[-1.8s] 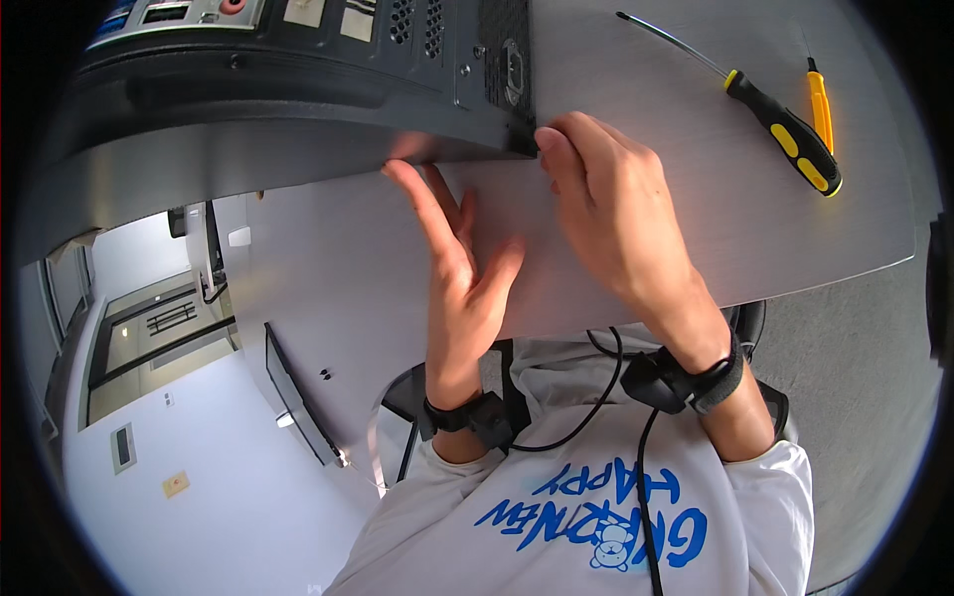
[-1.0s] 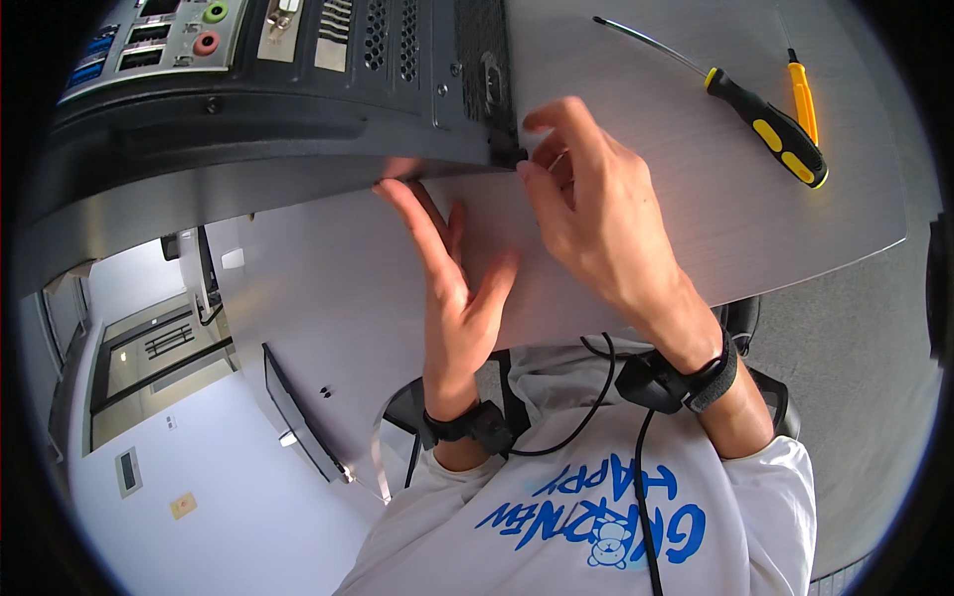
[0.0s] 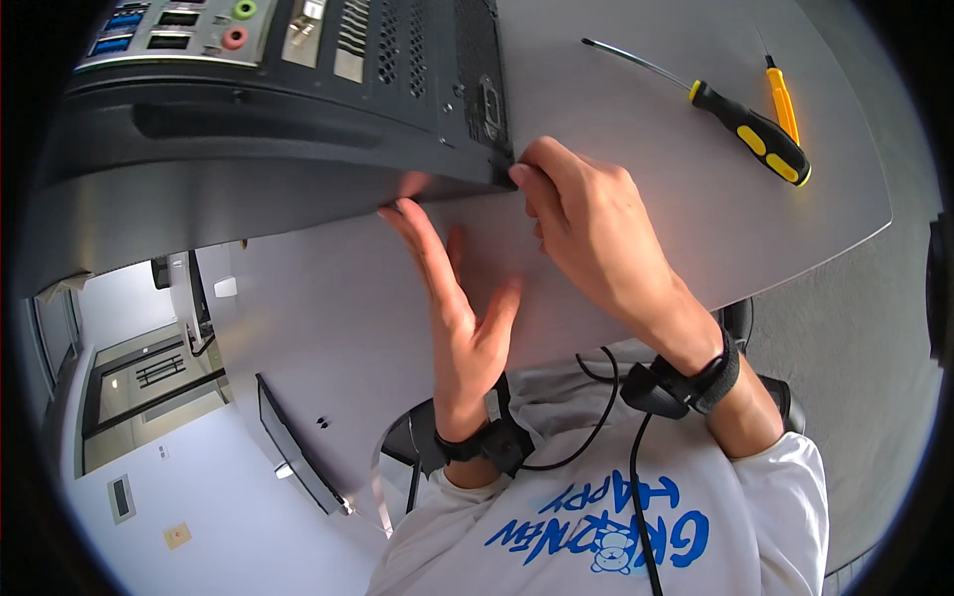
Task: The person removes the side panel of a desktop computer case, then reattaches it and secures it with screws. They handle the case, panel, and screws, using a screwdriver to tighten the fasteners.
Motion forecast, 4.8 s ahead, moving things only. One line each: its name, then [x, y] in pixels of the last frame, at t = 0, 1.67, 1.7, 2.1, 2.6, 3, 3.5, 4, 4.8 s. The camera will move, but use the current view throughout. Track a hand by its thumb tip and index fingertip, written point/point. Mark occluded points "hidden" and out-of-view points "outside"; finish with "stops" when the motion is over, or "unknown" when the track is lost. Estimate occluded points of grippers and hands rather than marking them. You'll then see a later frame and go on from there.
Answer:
black thumbscrew: [508, 176] [500, 164] [502, 166] [498, 167] [500, 169] [517, 172] [532, 174] [549, 161] hidden
left hand: [514, 274]/[400, 200] [510, 278]/[413, 203] [510, 279]/[413, 203] [510, 275]/[414, 200] [509, 278]/[417, 202] [504, 282]/[441, 206] [511, 279]/[447, 207] [517, 270]/[454, 202] [392, 274]/[237, 233]
right hand: [522, 180]/[532, 167] [519, 184]/[526, 167] [519, 185]/[525, 166] [522, 185]/[524, 173] [520, 182]/[530, 178] [526, 188]/[533, 174] [531, 186]/[534, 177] [540, 179]/[541, 174] [555, 150]/[558, 163]

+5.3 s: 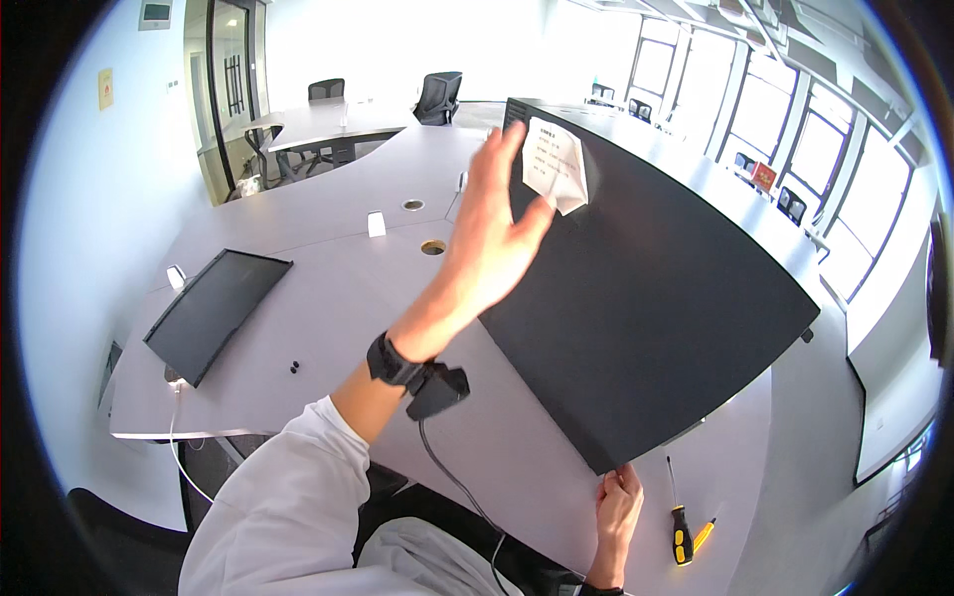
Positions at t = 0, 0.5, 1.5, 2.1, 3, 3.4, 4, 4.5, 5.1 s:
black desktop computer case: [634, 283] [638, 285] [617, 276] [615, 275] [640, 296] [640, 296] [640, 296] [640, 296] [637, 286]
black thumbscrew: [806, 335] [806, 335] [806, 335] [806, 335] [806, 335] [811, 328] [803, 311] [784, 280] [784, 280]
left hand: [543, 201]/[512, 128] [537, 151]/[521, 134] [516, 127]/[523, 111] [517, 113]/[522, 109] [500, 107]/[511, 103] [492, 106]/[507, 99] [486, 97]/[503, 85] [499, 160]/[490, 114] [535, 368]/[563, 312]
right hand: [613, 474]/[602, 475] [616, 478]/[609, 477] [618, 484]/[617, 486] [625, 483]/[620, 474] [782, 404]/[780, 375] [807, 331]/[804, 348] [810, 332]/[792, 354] [633, 452]/[676, 429] [624, 452]/[678, 431]

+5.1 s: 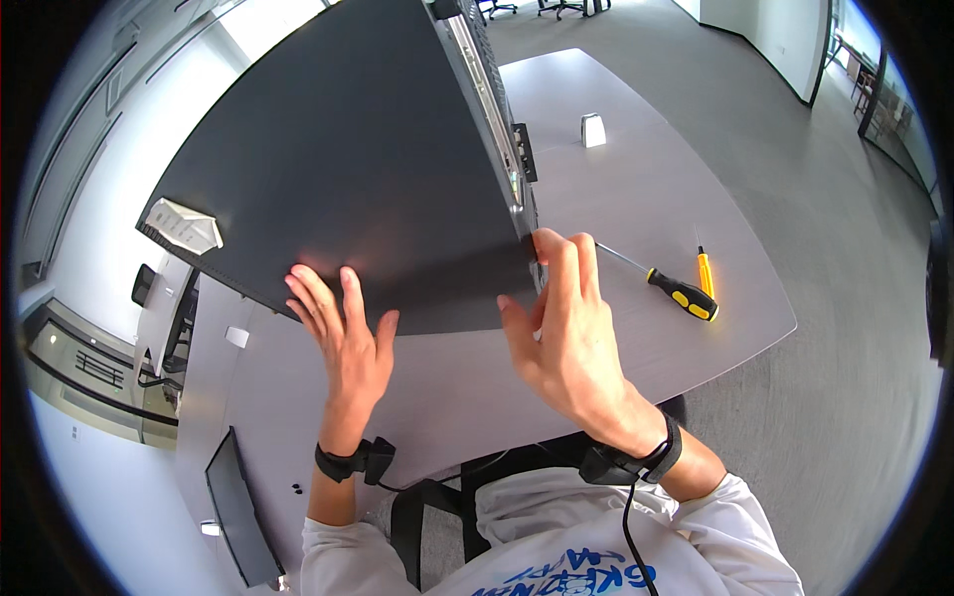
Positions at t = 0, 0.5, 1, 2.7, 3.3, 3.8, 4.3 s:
black desktop computer case: [373, 171] [371, 185] [348, 225] [371, 189] [386, 184] [393, 159] [393, 155]
left hand: [394, 312]/[345, 261] [388, 334]/[324, 285] [325, 377]/[310, 330] [304, 302]/[294, 284] [390, 344]/[318, 309] [386, 323]/[313, 309] [368, 315]/[298, 292]
right hand: [513, 307]/[538, 238] [485, 370]/[513, 289] [383, 464]/[390, 395] [388, 422]/[379, 324] [508, 256]/[478, 192] [505, 106]/[526, 65] [507, 123]/[520, 85]

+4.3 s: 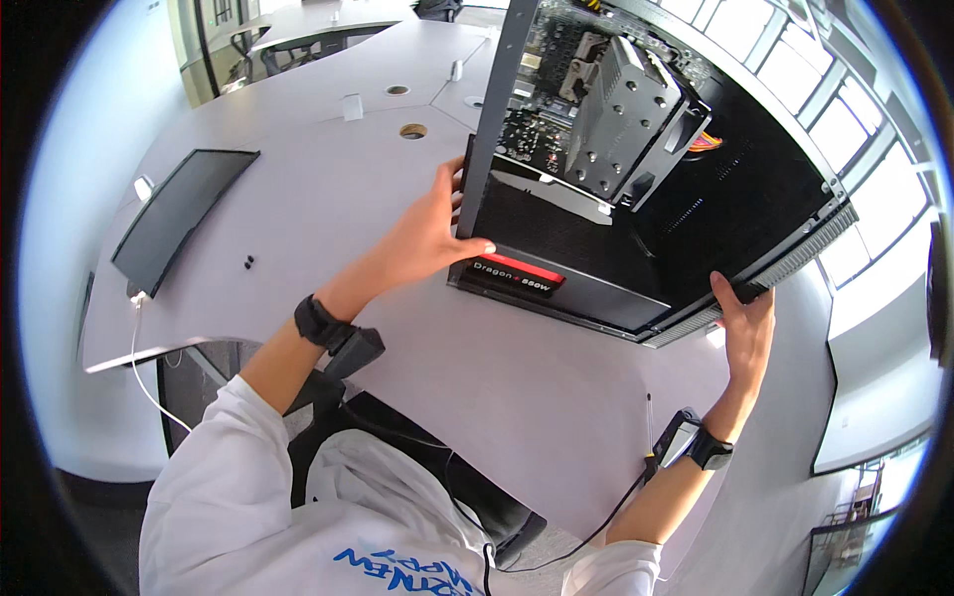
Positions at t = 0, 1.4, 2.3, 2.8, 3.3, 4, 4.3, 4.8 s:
black desktop computer case: [641, 186] [615, 178] stops
plain black side panel: [179, 216] [179, 216] [174, 216] [171, 213] [174, 85] [171, 124] [251, 141] [470, 140]
left hand: [492, 244]/[468, 158] [248, 260]/[232, 231] [217, 215]/[214, 199] [208, 201]/[210, 188] [159, 141]/[157, 125] [65, 274]/[61, 263] [97, 309]/[91, 261] [243, 259]/[243, 209]
right hand: [716, 274]/[743, 263] [730, 293]/[764, 273] [733, 282]/[761, 271] [733, 276]/[759, 272] [722, 277]/[755, 266] [714, 279]/[739, 275] [733, 292]/[749, 291] [719, 285]/[747, 256]

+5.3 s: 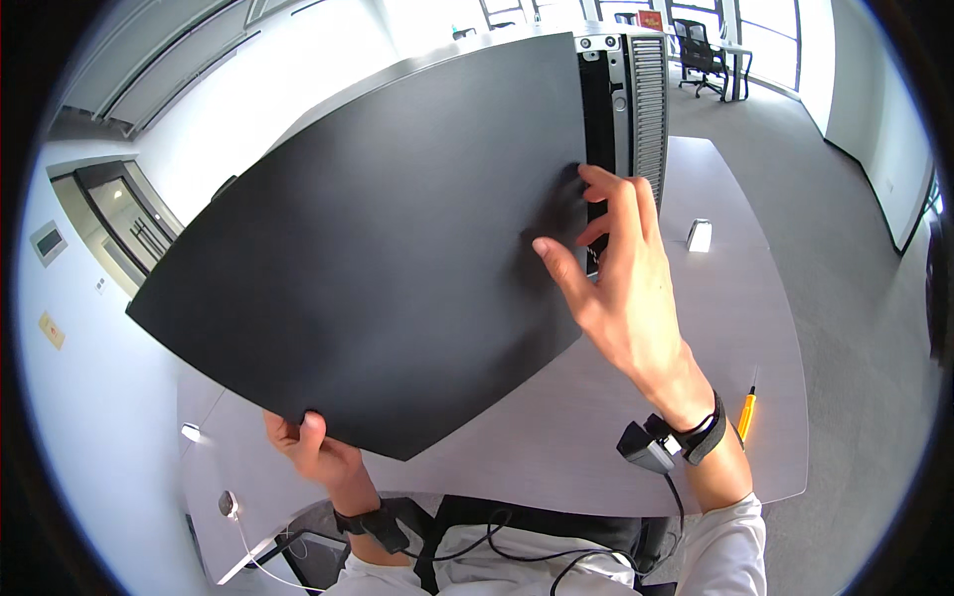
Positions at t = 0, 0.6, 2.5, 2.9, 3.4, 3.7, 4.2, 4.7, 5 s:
plain black side panel: [388, 246] [404, 240] [462, 200] [461, 202] [457, 211] [458, 228] [449, 227] [467, 189] [464, 183]
left hand: [311, 417]/[295, 383] [314, 409]/[297, 376] [344, 322]/[332, 328] [350, 318]/[330, 322] [355, 307]/[334, 279] [354, 287]/[298, 242] [292, 216]/[259, 162] [258, 220]/[244, 174] [248, 224]/[236, 173]
right hand: [546, 250]/[586, 175] [591, 217]/[622, 164] [584, 208]/[655, 146] [585, 212]/[652, 156] [593, 208]/[651, 157] [617, 195]/[666, 151] [616, 201]/[673, 161] [620, 174]/[662, 191] [602, 171]/[662, 193]

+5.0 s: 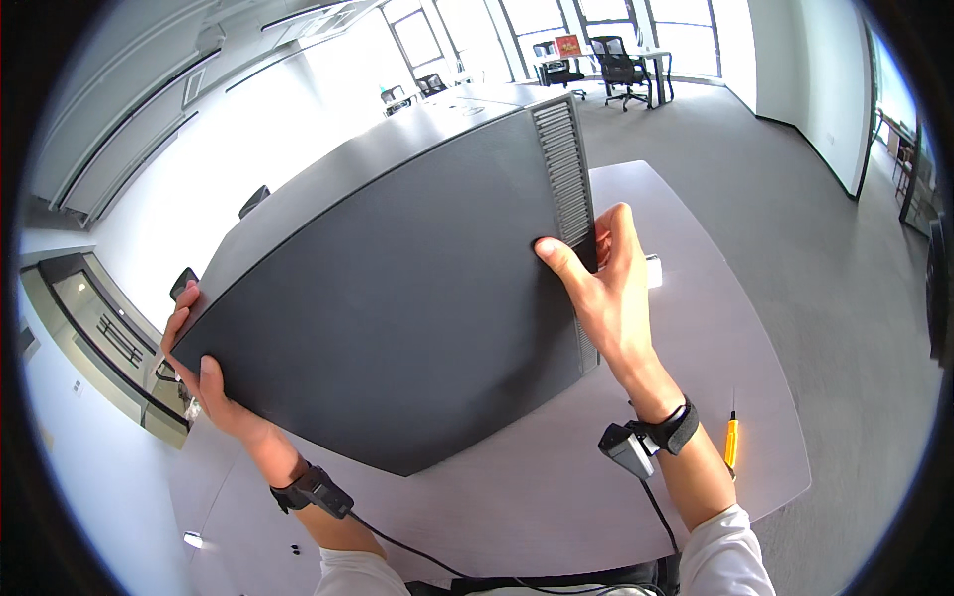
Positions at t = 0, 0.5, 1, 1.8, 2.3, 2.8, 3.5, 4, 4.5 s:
plain black side panel: [395, 298] [397, 296] [403, 299] [419, 327] [418, 327] [404, 327] [404, 325] [400, 321] [403, 304]
left hand: [205, 360]/[184, 304] [217, 358]/[173, 303] [220, 344]/[183, 307] [206, 324]/[194, 305] [211, 322]/[194, 302] [218, 323]/[198, 303] [219, 325]/[195, 304] [218, 318]/[197, 300] [220, 311]/[196, 297]
right hand: [533, 245]/[599, 249] [528, 243]/[602, 248] [535, 238]/[607, 249] [537, 266]/[590, 209] [541, 273]/[594, 225] [577, 361]/[587, 290] [577, 359]/[594, 318] stops

